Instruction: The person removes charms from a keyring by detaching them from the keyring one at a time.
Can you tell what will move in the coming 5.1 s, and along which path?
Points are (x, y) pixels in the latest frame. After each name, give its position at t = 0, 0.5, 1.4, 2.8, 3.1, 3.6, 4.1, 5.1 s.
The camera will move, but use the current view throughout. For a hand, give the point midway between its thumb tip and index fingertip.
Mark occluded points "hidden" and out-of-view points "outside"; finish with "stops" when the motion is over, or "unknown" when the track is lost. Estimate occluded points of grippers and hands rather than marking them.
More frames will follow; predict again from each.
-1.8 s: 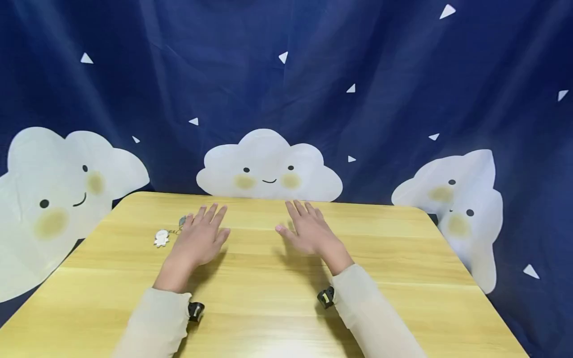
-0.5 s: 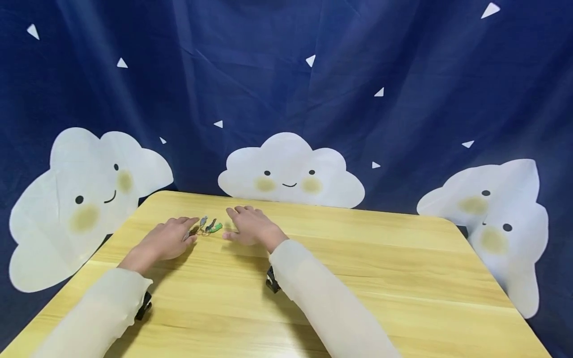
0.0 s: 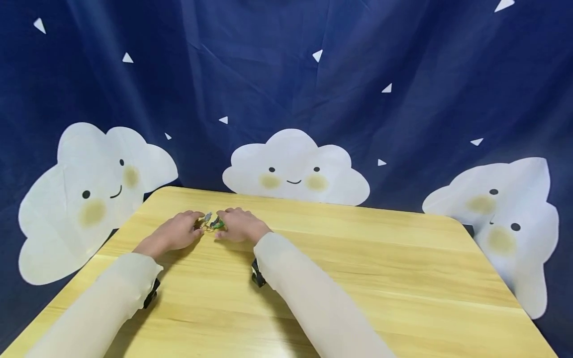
keyring with green and grey keys: (213, 223) (210, 223) (208, 221) (212, 227) (227, 226) (258, 226) (289, 226) (327, 223)
white astronaut charm: hidden hidden hidden (202, 234) (223, 234) (256, 234) (284, 235) (319, 233)
left hand: (201, 225) (200, 230) (203, 229) (207, 214) (218, 211) (250, 209) (282, 210) (321, 208)
right hand: (213, 225) (206, 228) (207, 227) (214, 214) (225, 212) (256, 210) (286, 212) (327, 209)

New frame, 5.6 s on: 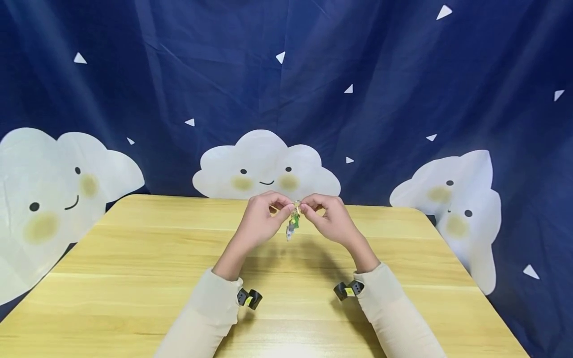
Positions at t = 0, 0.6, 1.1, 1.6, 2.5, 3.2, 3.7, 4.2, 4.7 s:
keyring with green and grey keys: (295, 220) (300, 225) (299, 227) (295, 229) (282, 223) (287, 223) (283, 221) stops
white astronaut charm: (290, 232) (296, 239) (295, 240) (292, 246) (282, 239) (290, 239) (287, 235) stops
right hand: (299, 208) (302, 211) (303, 214) (297, 217) (289, 217) (296, 215) (291, 214) (290, 215) (285, 221)

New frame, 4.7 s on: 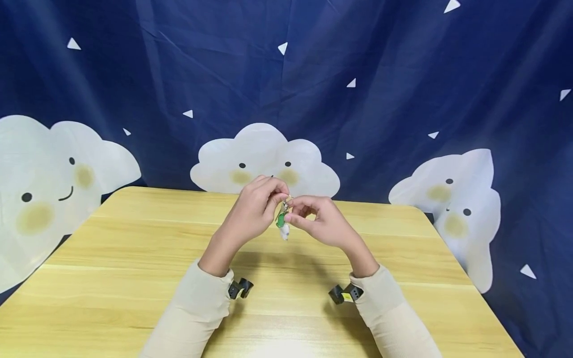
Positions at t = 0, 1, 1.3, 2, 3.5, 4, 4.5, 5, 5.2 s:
white astronaut charm: (286, 231) (278, 232) (279, 230) (290, 231) (292, 233) (294, 230) (296, 230) stops
right hand: (284, 217) (283, 212) (281, 215) (291, 212) (292, 216) (301, 214) (302, 212) stops

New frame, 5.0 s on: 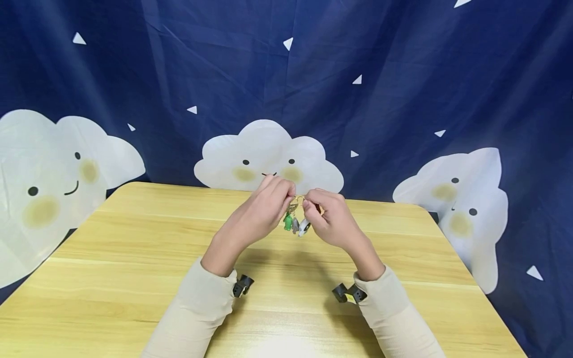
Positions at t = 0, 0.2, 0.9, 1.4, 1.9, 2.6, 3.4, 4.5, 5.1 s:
keyring with green and grey keys: (290, 219) (288, 217) (295, 223) (301, 218) (298, 220) (304, 217) (299, 217) (294, 213) (290, 218)
left hand: (289, 198) (290, 198) (297, 200) (300, 202) (302, 203) (300, 197) (302, 204) (295, 202) (288, 209)

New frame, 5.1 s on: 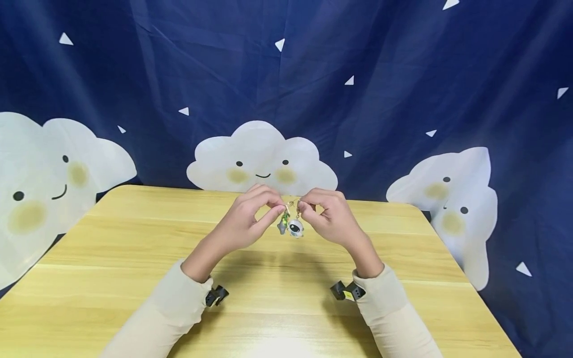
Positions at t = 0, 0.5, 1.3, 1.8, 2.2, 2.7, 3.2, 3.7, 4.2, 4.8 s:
keyring with green and grey keys: (284, 220) (279, 225) (275, 231) stops
white astronaut charm: (295, 228) (290, 233) (285, 238) (284, 241) stops
left hand: (282, 210) (278, 216) (269, 215) (270, 215) (267, 213) (269, 214) stops
right hand: (300, 210) (293, 214) (285, 220) (286, 224) stops

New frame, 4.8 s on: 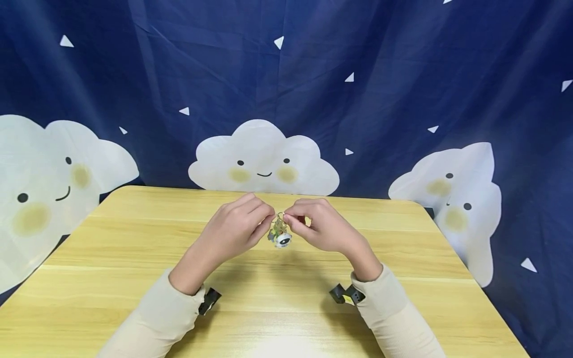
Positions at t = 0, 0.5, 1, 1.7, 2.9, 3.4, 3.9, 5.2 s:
keyring with green and grey keys: (276, 229) (276, 228) (277, 229) (277, 228) (280, 229) (278, 231) (272, 228) (263, 223)
white astronaut charm: (283, 240) (282, 240) (282, 241) (284, 241) (287, 238) (286, 241) (282, 243) (295, 245)
left hand: (270, 217) (270, 215) (271, 216) (271, 214) (278, 216) (278, 215) (276, 211) (266, 201)
right hand: (284, 224) (285, 223) (283, 224) (283, 224) (286, 221) (286, 225) (288, 226) (301, 225)

